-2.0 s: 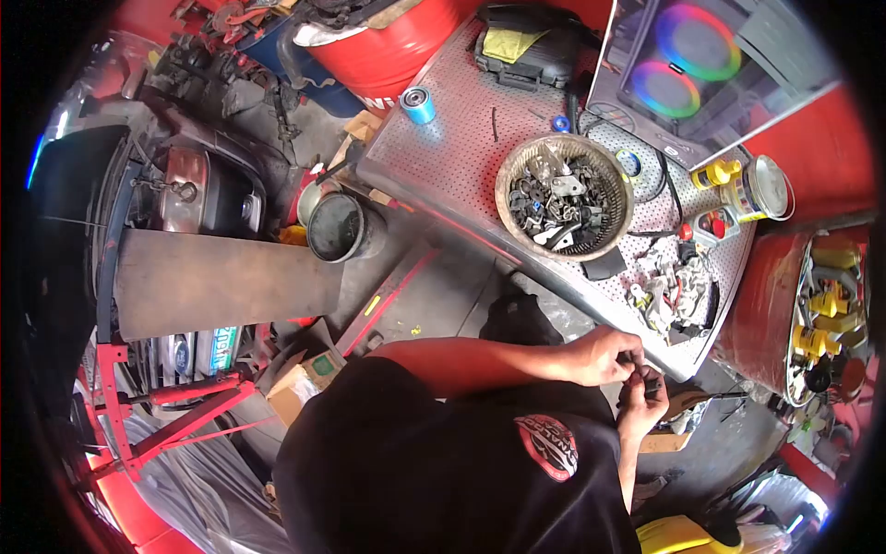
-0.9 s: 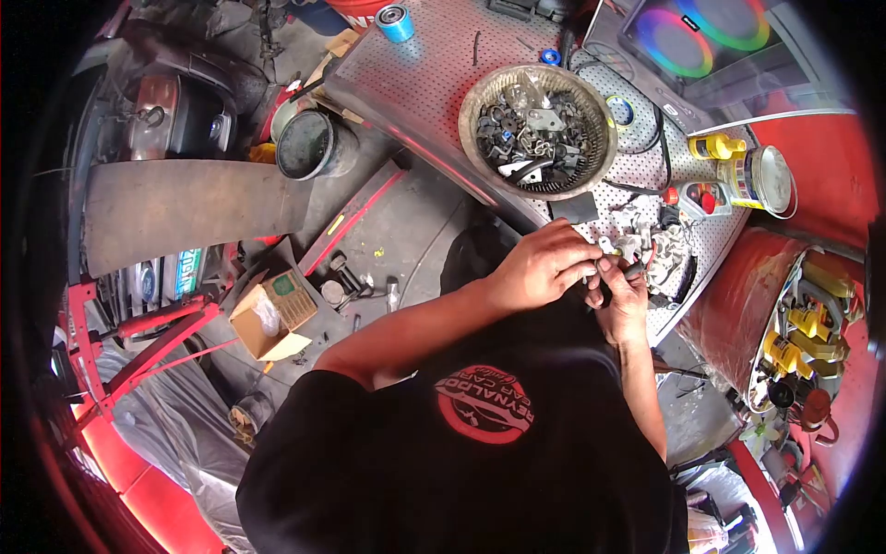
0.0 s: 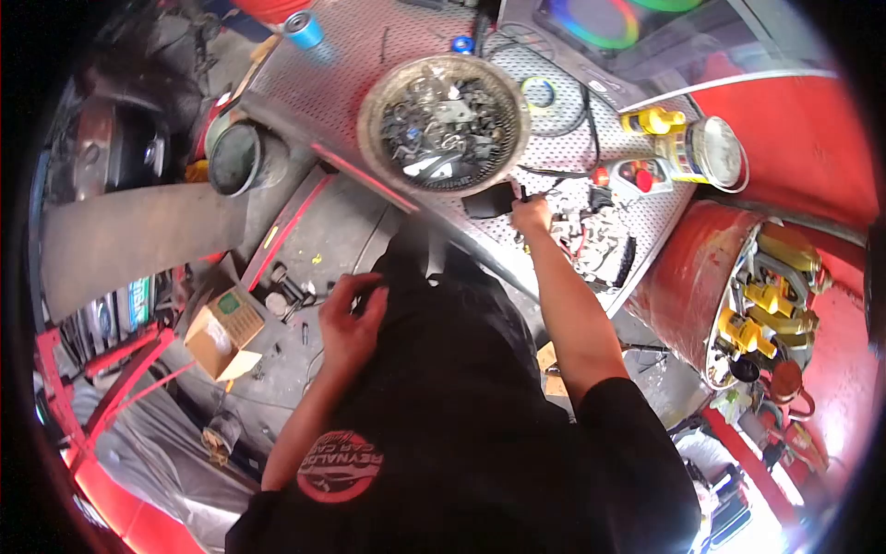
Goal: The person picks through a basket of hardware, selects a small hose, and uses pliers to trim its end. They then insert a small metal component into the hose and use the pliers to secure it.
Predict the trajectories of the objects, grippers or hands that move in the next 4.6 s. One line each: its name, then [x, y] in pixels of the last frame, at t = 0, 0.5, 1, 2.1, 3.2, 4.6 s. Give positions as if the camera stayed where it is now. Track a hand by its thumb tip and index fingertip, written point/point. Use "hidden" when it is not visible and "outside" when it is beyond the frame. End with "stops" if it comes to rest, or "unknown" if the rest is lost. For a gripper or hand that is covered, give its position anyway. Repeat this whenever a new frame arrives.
yellow-handled cutting pliers: hidden [543, 254] [543, 254] [543, 254] [543, 254] [328, 331]
dirty white rag: [587, 241] [587, 241] [587, 241] [585, 236] [583, 227] [566, 233]
left hand: [381, 292]/[377, 281] [371, 263]/[367, 251] [434, 244]/[435, 236] [550, 233]/[536, 237] [548, 213]/[524, 206] [329, 340]/[336, 326]
right hand: [513, 202]/[526, 205] [508, 202]/[526, 193] [449, 267]/[450, 246] [574, 350]/[573, 345] [590, 311]/[586, 306] [338, 409]/[340, 399]

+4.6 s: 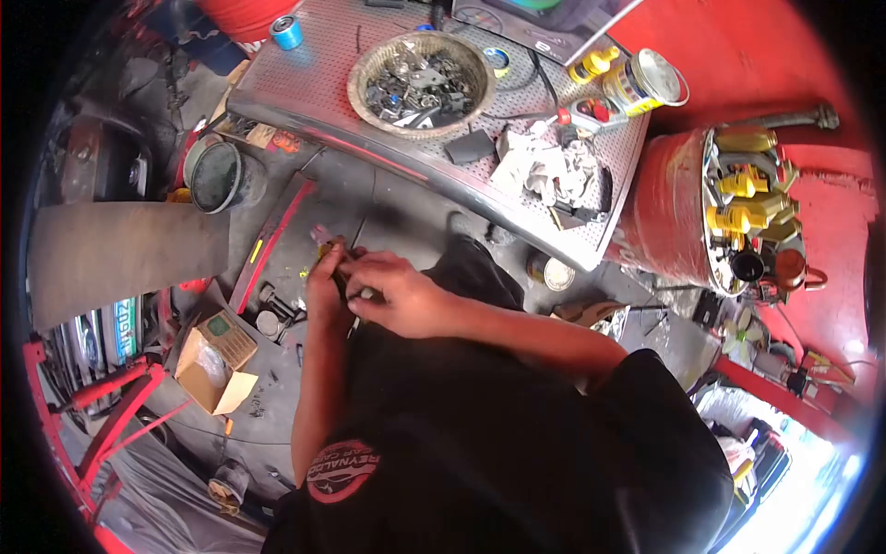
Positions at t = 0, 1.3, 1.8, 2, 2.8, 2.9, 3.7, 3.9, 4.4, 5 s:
short black rubber hose: [502, 151] [502, 151] [502, 151] [502, 151] [502, 151] [502, 151] [502, 151] [502, 151] [500, 141] [523, 171]
yellow-handled cutting pliers: [332, 263] [398, 210] [394, 211] [396, 212] [372, 162] [341, 146] [319, 86] stops
dirty white rag: [543, 168] [543, 168] [543, 168] [543, 168] [543, 168] [543, 168] [545, 158] [566, 157] [579, 171] [579, 171]
left hand: [338, 248]/[344, 239] [431, 214]/[416, 185] [432, 219]/[412, 183] [437, 219]/[414, 180] [396, 158]/[373, 151] [364, 145]/[344, 141] [310, 101]/[296, 85] [326, 164]/[318, 151] [511, 157]/[495, 156] [521, 175]/[516, 168]
right hand: [354, 304]/[355, 291] [452, 222]/[446, 205] [446, 222]/[443, 213] [444, 219]/[440, 224] [452, 175]/[445, 187] [449, 171]/[443, 179] [520, 157]/[526, 156] [583, 142]/[586, 147] [595, 177]/[596, 179] [538, 147]/[539, 144]

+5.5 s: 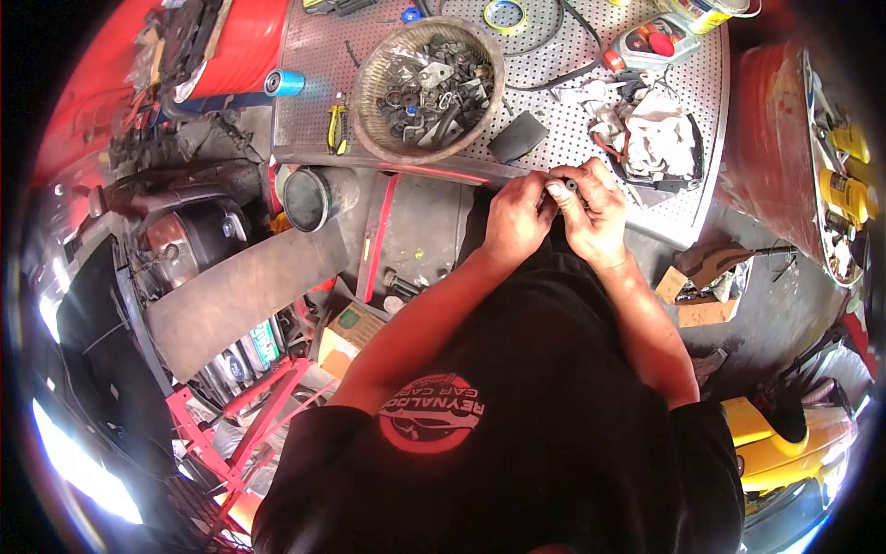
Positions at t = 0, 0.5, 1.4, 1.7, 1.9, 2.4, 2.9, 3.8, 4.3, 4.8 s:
short black rubber hose: [562, 191] [568, 194] [571, 206] [572, 206] [562, 207] [577, 195] [576, 192] [545, 143] [564, 129] [567, 161]
yellow-handled cutting pliers: [338, 123] [338, 123] [338, 123] [338, 123] [338, 123] [338, 123] [338, 123] [338, 123] [339, 117] [379, 111]
left hand: [553, 197]/[548, 183] [555, 196]/[555, 176] [569, 236]/[562, 217] [570, 236]/[561, 212] [560, 228]/[554, 209] [559, 219]/[554, 208] [559, 230]/[554, 217] [407, 152]/[404, 134] [353, 132]/[326, 121] [371, 132]/[366, 102]
right hand: [548, 186]/[554, 173] [558, 190]/[560, 179] [579, 155]/[570, 183] [586, 154]/[575, 180] [571, 167]/[560, 187] [565, 187]/[563, 196] [558, 178]/[566, 189] [532, 129]/[553, 141] [539, 128]/[554, 134] [616, 165]/[633, 150]

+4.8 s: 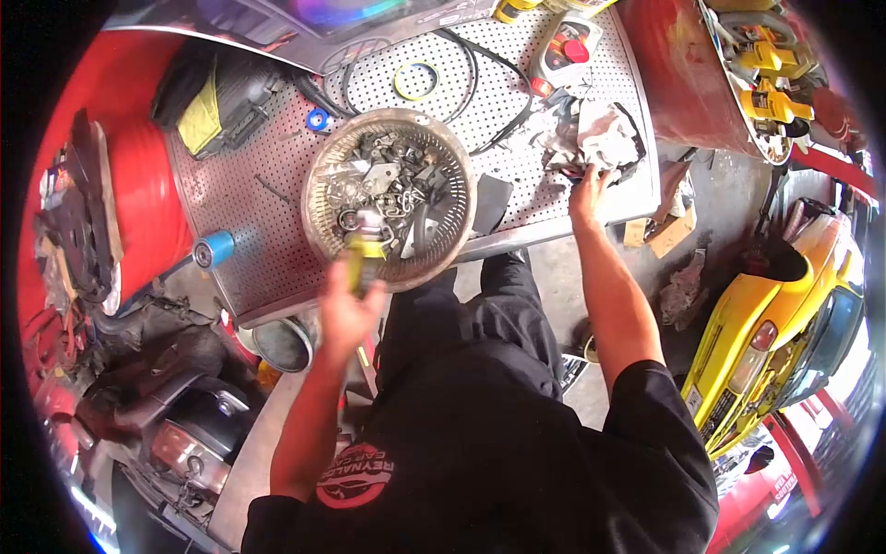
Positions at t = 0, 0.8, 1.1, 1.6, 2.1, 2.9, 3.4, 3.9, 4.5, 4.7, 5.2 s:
short black rubber hose: [557, 214] [594, 277] [601, 267] [648, 267] hidden hidden hidden hidden hidden hidden hidden
yellow-handled cutting pliers: [364, 252] [512, 197] stops
red-handled needle-nose pliers: [579, 172] [605, 244] [608, 234] [620, 240] [660, 195] [609, 332] [668, 374] [698, 386] [694, 392] [689, 399] [684, 395]
left hand: [381, 284]/[354, 253] [557, 272]/[588, 240] [569, 268]/[600, 229] [615, 219]/[611, 201] [687, 162]/[690, 161] [632, 345]/[640, 310] [666, 396]/[685, 374] [697, 408]/[711, 385] [696, 414]/[706, 391] [691, 419]/[703, 400] [689, 417]/[684, 406]
right hand: [580, 185]/[590, 165] [593, 261]/[593, 270] [590, 252]/[600, 252] [629, 270]/[648, 232] [635, 228]/[631, 217] [650, 340]/[649, 320] [672, 386]/[675, 370] [700, 398]/[698, 379] [698, 407]/[699, 391] [695, 417]/[694, 404] [694, 412]/[696, 400]

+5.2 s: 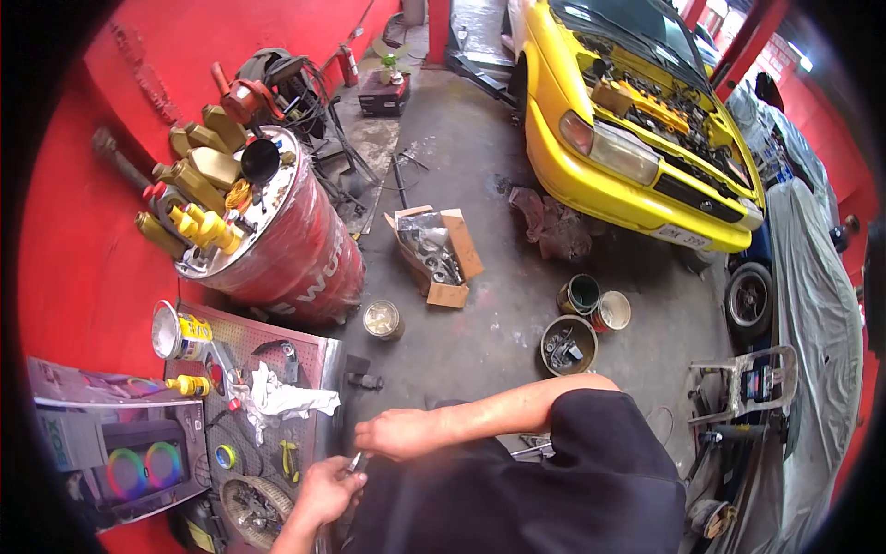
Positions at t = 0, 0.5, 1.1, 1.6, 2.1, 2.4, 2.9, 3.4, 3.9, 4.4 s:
short black rubber hose: hidden hidden hidden [355, 466] [364, 455] [353, 460] [378, 462] [359, 458] [372, 427] [367, 437]
red-handled needle-nose pliers: [353, 464] [334, 485] [321, 473] [333, 491] [341, 468] [329, 488] [356, 473] [332, 485] [288, 469] [305, 485]
left hand: [362, 477]/[360, 471] [337, 494]/[329, 485] [332, 487]/[315, 458] [339, 499]/[351, 509] [336, 486]/[325, 469] [328, 495]/[346, 497] [353, 496]/[347, 492] [339, 497]/[346, 493] [280, 486]/[275, 477] [304, 495]/[302, 489]
right hand: [374, 461]/[371, 449] [373, 475]/[364, 469] [359, 456]/[353, 453] [358, 467]/[349, 463] [363, 470]/[364, 468] [356, 465]/[345, 457] [379, 471]/[377, 470] [356, 458]/[348, 455] [380, 455]/[383, 434] [362, 457]/[371, 443]

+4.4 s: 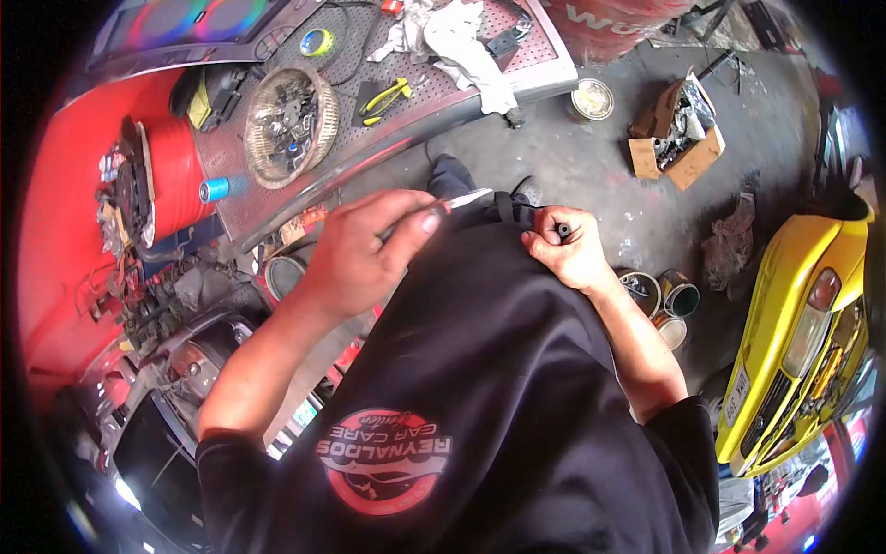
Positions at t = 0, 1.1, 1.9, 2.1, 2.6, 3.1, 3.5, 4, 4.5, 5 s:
short black rubber hose: [563, 231] [530, 239] [515, 228] [513, 247] [517, 268] [423, 261] [318, 240] [271, 263] [257, 223] [246, 213]
red-handled needle-nose pliers: [446, 206] [503, 254] [457, 234] [463, 253] [481, 274] [366, 269] [260, 254] [230, 268] [256, 218] [224, 211]
left hand: [430, 220]/[430, 203] [502, 241]/[492, 260] [444, 262]/[455, 252] [448, 274]/[459, 267] [439, 286]/[461, 254] [346, 293]/[366, 288] [249, 271]/[270, 269] [227, 275]/[225, 255] [257, 218]/[239, 202] [228, 223]/[235, 215]
right hand: [525, 235]/[559, 244] [523, 238]/[521, 231] [510, 242]/[527, 220] [511, 257]/[519, 242] [524, 252]/[535, 293] [418, 272]/[442, 267] [327, 253]/[309, 223] [267, 249]/[278, 281] [264, 206]/[260, 247] [238, 232]/[256, 222]

